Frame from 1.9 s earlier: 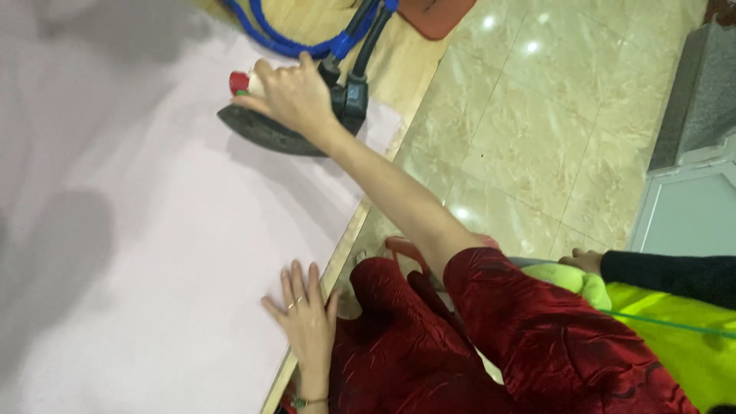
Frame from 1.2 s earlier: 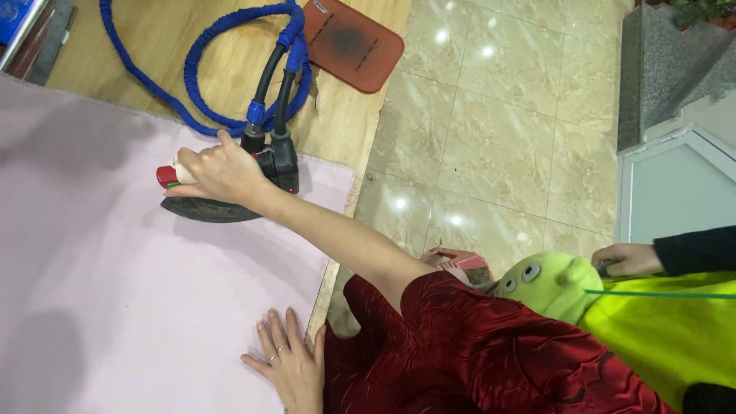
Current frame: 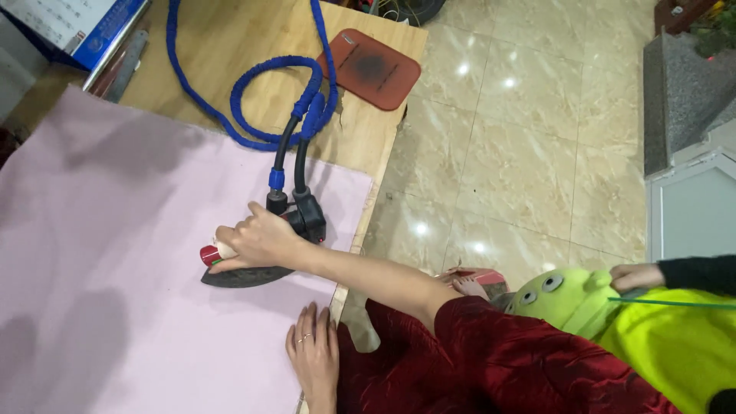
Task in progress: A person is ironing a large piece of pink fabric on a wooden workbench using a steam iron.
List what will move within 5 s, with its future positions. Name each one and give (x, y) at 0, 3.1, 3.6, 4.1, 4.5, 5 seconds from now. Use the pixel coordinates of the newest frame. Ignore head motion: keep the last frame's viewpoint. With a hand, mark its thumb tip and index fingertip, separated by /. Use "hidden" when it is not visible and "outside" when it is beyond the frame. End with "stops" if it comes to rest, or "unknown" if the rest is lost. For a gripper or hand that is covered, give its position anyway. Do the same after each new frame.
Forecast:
black steam iron with blue hose: (262, 251) (197, 214) (170, 244) (162, 253) (175, 275) (165, 295)
left hand: (328, 322)/(325, 308) (296, 333)/(275, 323) (170, 388)/(161, 385) (117, 403)/(93, 406) outside outside
right hand: (209, 273)/(239, 238) (136, 226)/(160, 194) (111, 267)/(133, 235) (100, 277)/(127, 244) (109, 307)/(137, 263) (104, 329)/(131, 288)

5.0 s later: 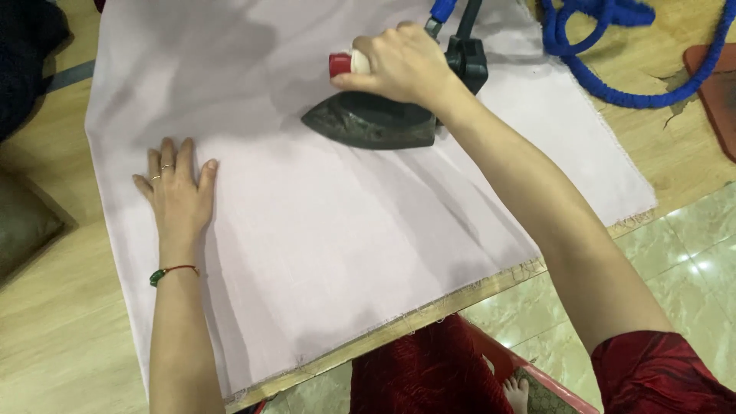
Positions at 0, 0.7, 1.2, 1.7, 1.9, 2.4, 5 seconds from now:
black steam iron with blue hose: (391, 101) (371, 89) (448, 56) (448, 72) (418, 89) (396, 120) (529, 76)
left hand: (211, 161)/(190, 143) (176, 170)/(142, 157) (175, 166)/(145, 157) (172, 164)/(144, 158) (171, 167)/(143, 159) (229, 148)/(198, 130) (327, 141)/(304, 118)
right hand: (333, 77)/(377, 67) (317, 39)/(353, 50) outside (400, 27)/(440, 24) (368, 42)/(409, 38) (337, 79)/(380, 74) (498, 22)/(536, 11)

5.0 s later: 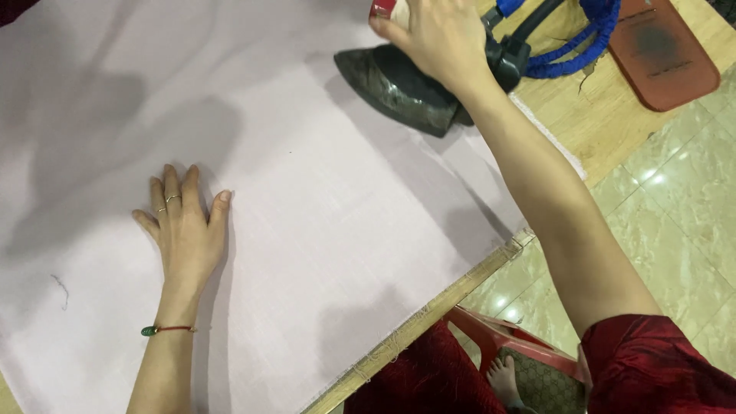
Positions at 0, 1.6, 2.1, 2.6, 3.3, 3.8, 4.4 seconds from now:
black steam iron with blue hose: (425, 71) hidden hidden hidden (451, 216) (444, 177) (430, 110)
left hand: (223, 194)/(193, 171) (228, 199)/(191, 177) (230, 198)/(194, 176) (232, 199)/(196, 175) (275, 289)/(238, 253) (310, 358)/(261, 322) (364, 348)/(332, 304)

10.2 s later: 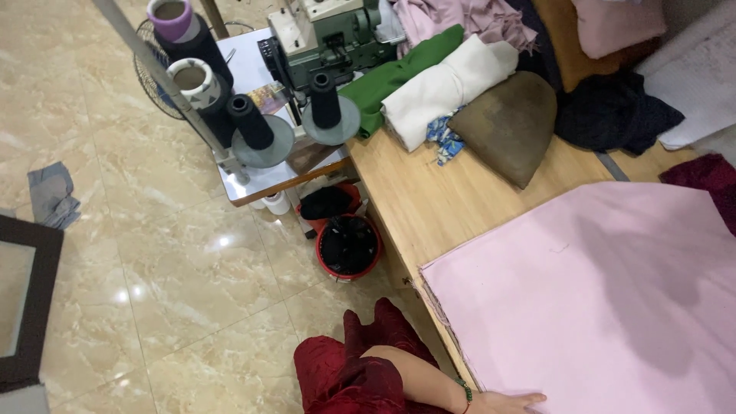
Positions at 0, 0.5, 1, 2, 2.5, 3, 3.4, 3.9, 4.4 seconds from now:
black steam iron with blue hose: hidden hidden outside outside outside (547, 292) (487, 297) (503, 279) (504, 279)
left hand: (514, 411)/(542, 409) outside outside outside outside/(518, 413) (421, 263)/(418, 253) (413, 248)/(415, 242) (414, 241)/(415, 238) (421, 253)/(418, 250)

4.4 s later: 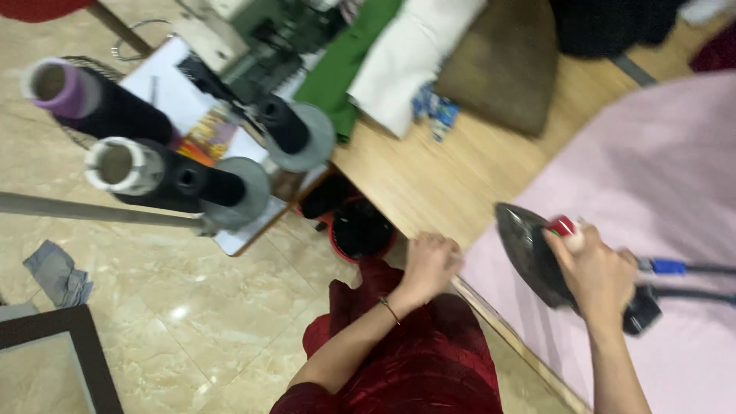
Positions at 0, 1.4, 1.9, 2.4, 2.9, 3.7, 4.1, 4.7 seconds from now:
black steam iron with blue hose: (561, 265) (605, 237) (578, 263) (640, 218) (610, 276) (676, 257) (675, 264) (661, 349)
left hand: (462, 260)/(456, 256) (429, 241)/(430, 244) (460, 278)/(480, 253) (467, 285)/(481, 250) (469, 287)/(478, 241) (471, 275)/(476, 237) (481, 240)/(485, 216) (566, 75)/(588, 40)
right hand: (548, 235)/(584, 231) (611, 197)/(637, 216) (564, 226)/(600, 248) (640, 169)/(678, 189) (576, 248)/(616, 255) (654, 222)/(694, 237) (647, 234)/(685, 245) (622, 335)/(653, 340)

